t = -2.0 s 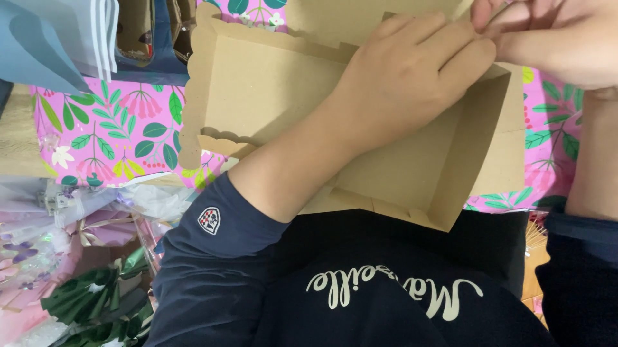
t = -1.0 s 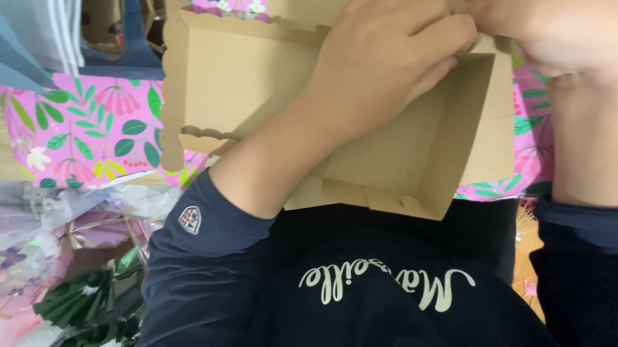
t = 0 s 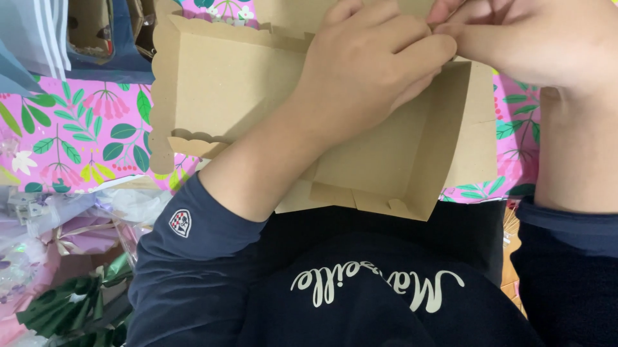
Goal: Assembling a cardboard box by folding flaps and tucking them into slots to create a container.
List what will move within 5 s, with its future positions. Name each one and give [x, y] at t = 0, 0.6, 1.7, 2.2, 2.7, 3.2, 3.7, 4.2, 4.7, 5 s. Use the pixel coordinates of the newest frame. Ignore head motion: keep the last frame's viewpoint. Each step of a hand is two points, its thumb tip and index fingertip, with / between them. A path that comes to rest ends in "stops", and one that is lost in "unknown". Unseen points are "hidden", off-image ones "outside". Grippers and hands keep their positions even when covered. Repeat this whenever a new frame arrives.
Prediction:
left hand: [433, 31]/[425, 56] [431, 27]/[424, 53] [430, 29]/[434, 59] [420, 57]/[429, 55] [431, 49]/[426, 57] [424, 48]/[427, 94] [431, 32]/[431, 73] [439, 57]/[437, 65] [437, 31]/[445, 66] [444, 34]/[443, 65]
right hand: [460, 37]/[435, 25] [456, 36]/[438, 29] [451, 35]/[437, 44] [450, 38]/[443, 35] [453, 32]/[449, 45] [460, 56]/[434, 43] [449, 60]/[448, 50] [448, 61]/[450, 48] [453, 53]/[449, 44] [453, 36]/[441, 35]

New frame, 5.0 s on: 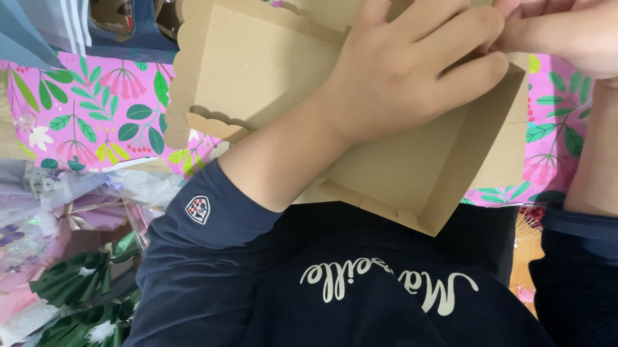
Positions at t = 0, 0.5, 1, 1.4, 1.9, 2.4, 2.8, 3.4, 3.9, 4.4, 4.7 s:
brown cardboard box: [336, 108] [337, 105] [338, 104] [336, 107] [333, 106] [333, 103] [334, 104] [338, 105] [364, 65] [344, 81] [340, 79]
left hand: [488, 27]/[483, 61] [482, 24]/[481, 56] [492, 28]/[478, 59] [494, 32]/[477, 70] [473, 78]/[455, 100] [454, 55]/[439, 88] [464, 48]/[450, 50] [440, 24]/[424, 38] [365, 70]/[375, 67] [285, 126]/[280, 90] [288, 135]/[287, 140]
right hand: [488, 30]/[474, 28] [486, 34]/[510, 48] [491, 40]/[479, 25] [491, 48]/[481, 36] [497, 56]/[505, 45] [494, 49]/[489, 51] [481, 83]/[484, 77] [487, 67]/[485, 75] [503, 8]/[491, 10] [403, 162]/[411, 117] [393, 142]/[398, 151]

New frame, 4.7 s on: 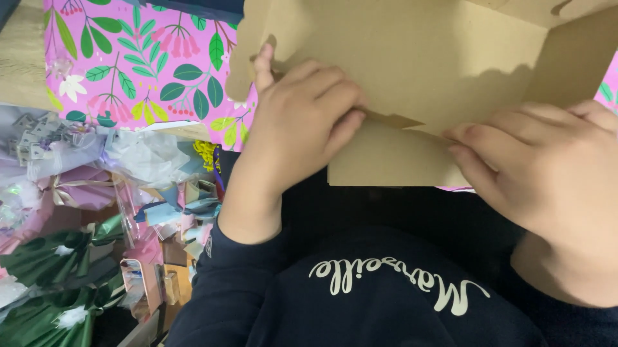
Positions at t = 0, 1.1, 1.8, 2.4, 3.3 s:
brown cardboard box: [420, 58] [432, 61] [427, 60] [433, 70] [446, 80]
left hand: [358, 108]/[356, 113] [388, 96]/[393, 100] [410, 101]/[407, 110] [411, 94]/[404, 107] [469, 110]/[479, 121]
right hand: [457, 128]/[460, 138] [468, 136]/[463, 161] [458, 123]/[462, 144] [482, 146]/[461, 165] [463, 145]/[476, 154]

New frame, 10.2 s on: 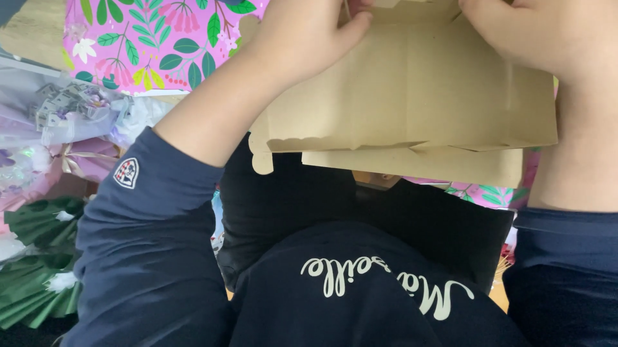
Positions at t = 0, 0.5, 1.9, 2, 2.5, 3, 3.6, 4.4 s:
brown cardboard box: [404, 79] [397, 92] [380, 89] [381, 84] [352, 74] [359, 74] stops
left hand: [357, 18]/[357, 15] [367, 15]/[365, 14] [224, 104]/[232, 85] [252, 136]/[265, 116] [298, 137]/[283, 140] [309, 122]/[304, 131] [302, 114]/[304, 127] [294, 108]/[310, 136]

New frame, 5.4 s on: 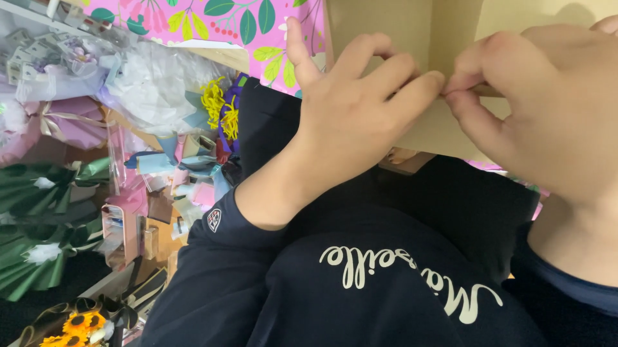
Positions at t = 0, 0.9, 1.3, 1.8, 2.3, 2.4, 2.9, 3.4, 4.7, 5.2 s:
brown cardboard box: [454, 39] [440, 51] [471, 55] [469, 43] [470, 49] [464, 50] [431, 64] [427, 74] [424, 82] [420, 82]
left hand: [404, 60]/[417, 86] [425, 107]/[413, 111] [441, 116]/[430, 122] [451, 96]/[430, 100] [463, 110]/[443, 114] [458, 107]/[446, 110] [445, 90]/[444, 92] [437, 98]/[428, 102] [463, 125]/[452, 106] [455, 118]/[453, 85]
right hand: [468, 68]/[468, 75] [449, 107]/[456, 120] [468, 103]/[454, 116] [487, 95]/[499, 108] [475, 110]/[468, 114] [465, 113]/[465, 114] [488, 126]/[465, 118] [483, 133]/[487, 149] [469, 127]/[483, 145] [489, 117]/[482, 143]

